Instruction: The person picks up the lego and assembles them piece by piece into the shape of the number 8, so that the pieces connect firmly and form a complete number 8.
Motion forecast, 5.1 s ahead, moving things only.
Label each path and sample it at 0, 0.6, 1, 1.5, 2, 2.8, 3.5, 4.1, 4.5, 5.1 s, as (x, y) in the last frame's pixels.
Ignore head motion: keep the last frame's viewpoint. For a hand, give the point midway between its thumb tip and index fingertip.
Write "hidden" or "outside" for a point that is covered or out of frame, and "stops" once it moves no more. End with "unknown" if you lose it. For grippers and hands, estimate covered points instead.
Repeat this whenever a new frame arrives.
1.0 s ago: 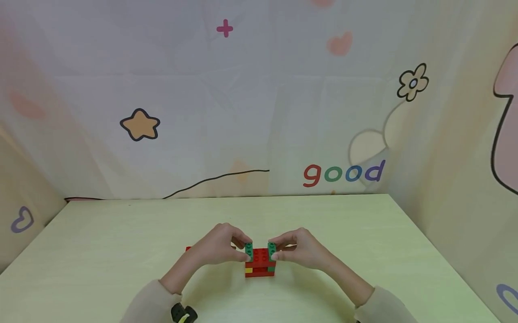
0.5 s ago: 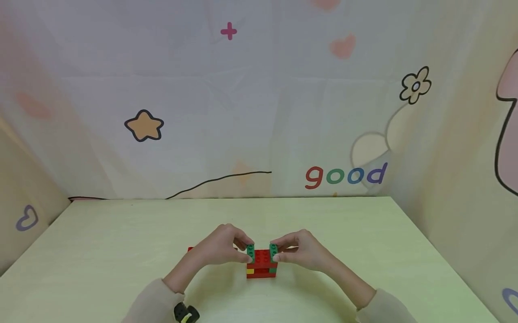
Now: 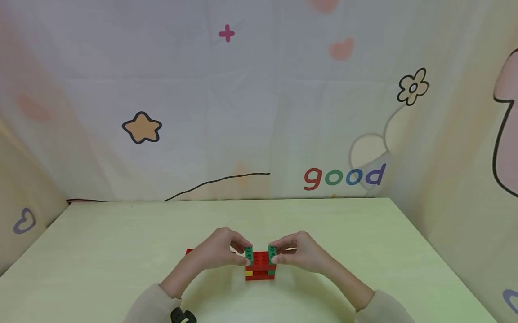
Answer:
flat red lego brick: (189, 252) (189, 252) (189, 252) (189, 252) (189, 252) (204, 256) (201, 256) (215, 246) (233, 242) (254, 243)
left hand: (256, 250) (255, 249) (246, 247) (223, 245) (205, 246) (201, 251) (201, 250) (213, 240) (228, 235) (249, 237)

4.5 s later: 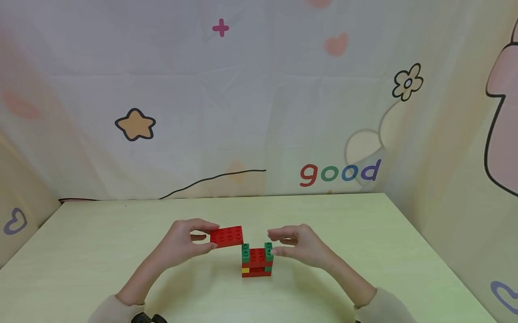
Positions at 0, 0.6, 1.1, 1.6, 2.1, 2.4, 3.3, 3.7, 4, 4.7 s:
flat red lego brick: (227, 237) (249, 239) (257, 242) (260, 244) (259, 244) (260, 244) (258, 244) stops
left hand: (224, 232) (246, 234) (252, 236) stops

